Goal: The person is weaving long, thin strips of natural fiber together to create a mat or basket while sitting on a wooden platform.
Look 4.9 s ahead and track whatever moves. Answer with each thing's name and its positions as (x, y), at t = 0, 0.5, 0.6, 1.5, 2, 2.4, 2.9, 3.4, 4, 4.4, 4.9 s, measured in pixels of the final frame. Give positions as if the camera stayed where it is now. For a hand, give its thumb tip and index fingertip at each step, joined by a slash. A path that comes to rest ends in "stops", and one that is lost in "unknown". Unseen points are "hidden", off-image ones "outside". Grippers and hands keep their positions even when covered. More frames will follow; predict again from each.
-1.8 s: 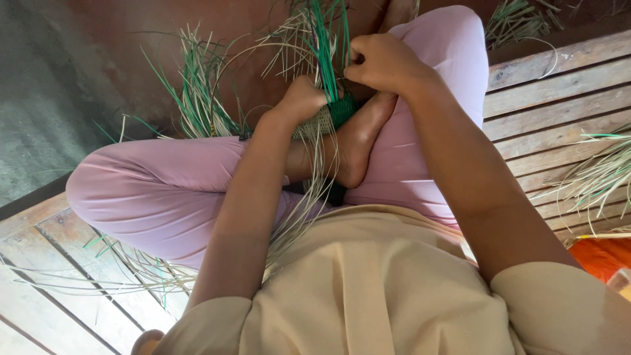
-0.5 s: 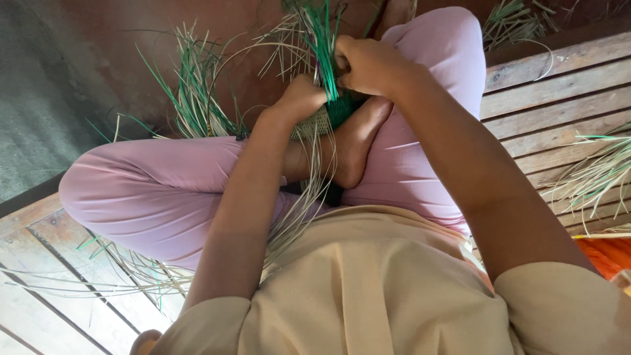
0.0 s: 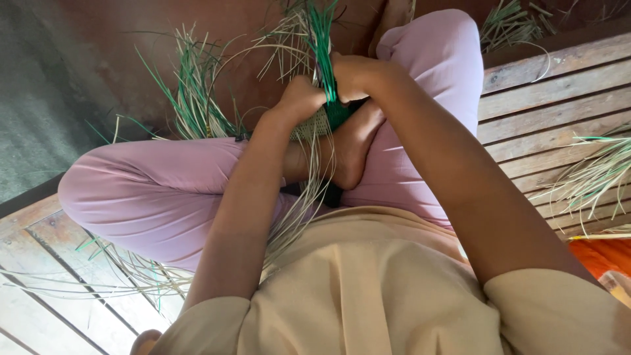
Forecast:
green and cream fiber weaving: (323, 116) (321, 118) (322, 118) (322, 118) (321, 119) (323, 122) (323, 121) (319, 117) (317, 123) stops
bunch of green fiber strips: hidden hidden hidden hidden hidden hidden hidden (328, 63) (332, 48) (384, 25) (392, 73)
left hand: (335, 98)/(320, 103) (335, 98)/(321, 102) (334, 97)/(320, 102) (333, 96)/(327, 99) (337, 102)/(328, 103) (340, 100)/(323, 104) (333, 98)/(326, 92) (319, 71)/(322, 63) (307, 16)/outside outside outside
right hand: (348, 103)/(336, 80) (347, 93)/(339, 82) (347, 93)/(338, 83) (344, 82)/(347, 74) (339, 74)/(337, 75) (312, 7)/(314, 5) (344, 75)/(350, 72) (331, 92)/(343, 65) (330, 58)/(325, 45) outside (396, 80)/(371, 79)

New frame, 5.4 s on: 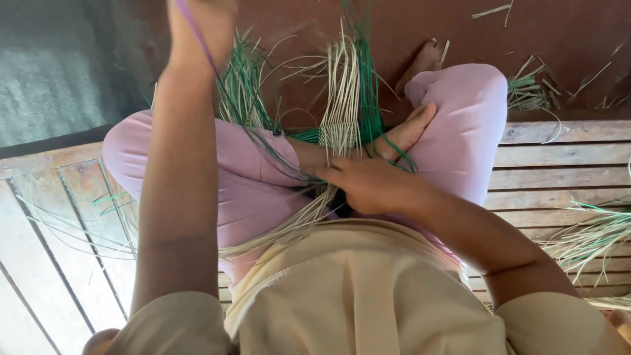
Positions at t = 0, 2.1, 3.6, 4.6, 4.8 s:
bunch of green fiber strips: (271, 153) (420, 195) (396, 171) stops
left hand: (258, 21)/(256, 2) (474, 254)/(472, 254) (305, 27)/(307, 23) (305, 127)/(305, 128) (303, 125)/(303, 127)
right hand: (344, 192)/(322, 170) (349, 24)/(368, 18) (319, 107)/(327, 109) (384, 84)/(385, 84) (387, 104)/(381, 98)

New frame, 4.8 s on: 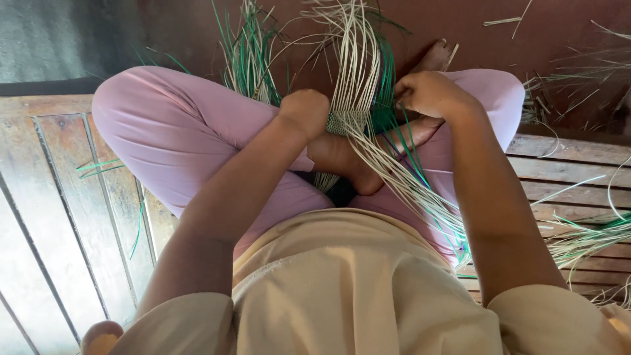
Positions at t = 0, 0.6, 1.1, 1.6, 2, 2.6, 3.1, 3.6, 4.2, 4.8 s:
left hand: (316, 113)/(314, 115) (352, 91)/(329, 89) (346, 102)/(338, 93) (326, 111)/(326, 110) (321, 108)/(321, 111) (321, 111)/(322, 114) (322, 112)/(324, 115) (326, 107)/(320, 114) (330, 111)/(325, 115) (332, 117)/(337, 108)
right hand: (405, 104)/(399, 98) (402, 103)/(400, 99) (398, 110)/(401, 103) (402, 119)/(397, 111) (399, 117)/(397, 108) (398, 117)/(395, 107) (399, 120)/(393, 108) (396, 117)/(388, 105) (398, 117)/(389, 104) (401, 116)/(394, 108)

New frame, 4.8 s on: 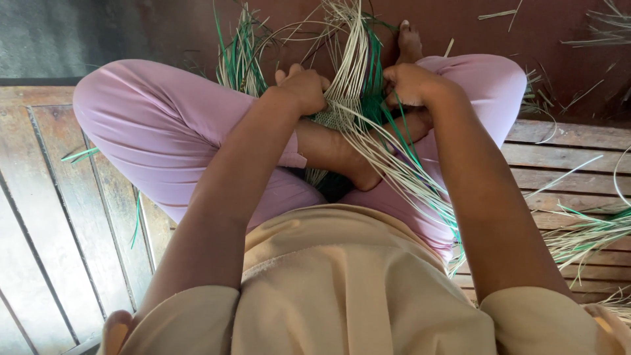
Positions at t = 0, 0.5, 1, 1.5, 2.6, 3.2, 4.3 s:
left hand: (323, 108)/(329, 98) (322, 104)/(327, 100) (338, 103)/(331, 98) (346, 100)/(333, 88) (308, 102)/(305, 102) (282, 82)/(262, 66) (110, 136)/(104, 133)

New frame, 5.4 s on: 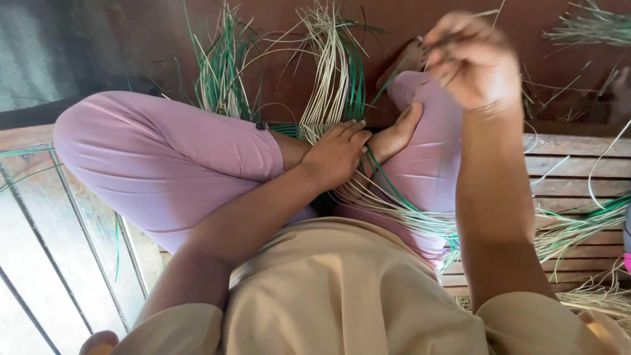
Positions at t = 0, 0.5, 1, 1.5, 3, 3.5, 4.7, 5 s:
green and cream fiber weaving: (323, 132) (329, 133) (339, 126) (339, 125) (327, 130) (328, 128) (332, 130) (332, 132)
single green fiber strip: (386, 84) (388, 50) hidden hidden hidden hidden hidden hidden
left hand: (363, 151)/(367, 132) (385, 186)/(394, 173) (363, 84)/(373, 72) (363, 89)/(371, 69) (278, 121)/(274, 115) (282, 117)/(280, 114) (83, 159)/(70, 156) (82, 169)/(81, 160)
right hand: (452, 50)/(447, 31) outside (380, 105)/(376, 96) (372, 107)/(374, 109) (373, 120)/(373, 113) (375, 115)/(373, 107) stops

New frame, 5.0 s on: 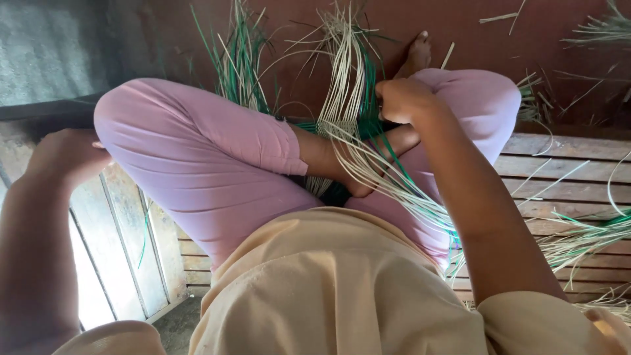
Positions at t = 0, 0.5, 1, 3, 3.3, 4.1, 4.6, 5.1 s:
single green fiber strip: hidden hidden hidden (387, 52) (416, 48) hidden hidden (400, 47)
left hand: (106, 158)/(105, 150) (327, 88)/(336, 78) (377, 82)/(369, 67) unknown

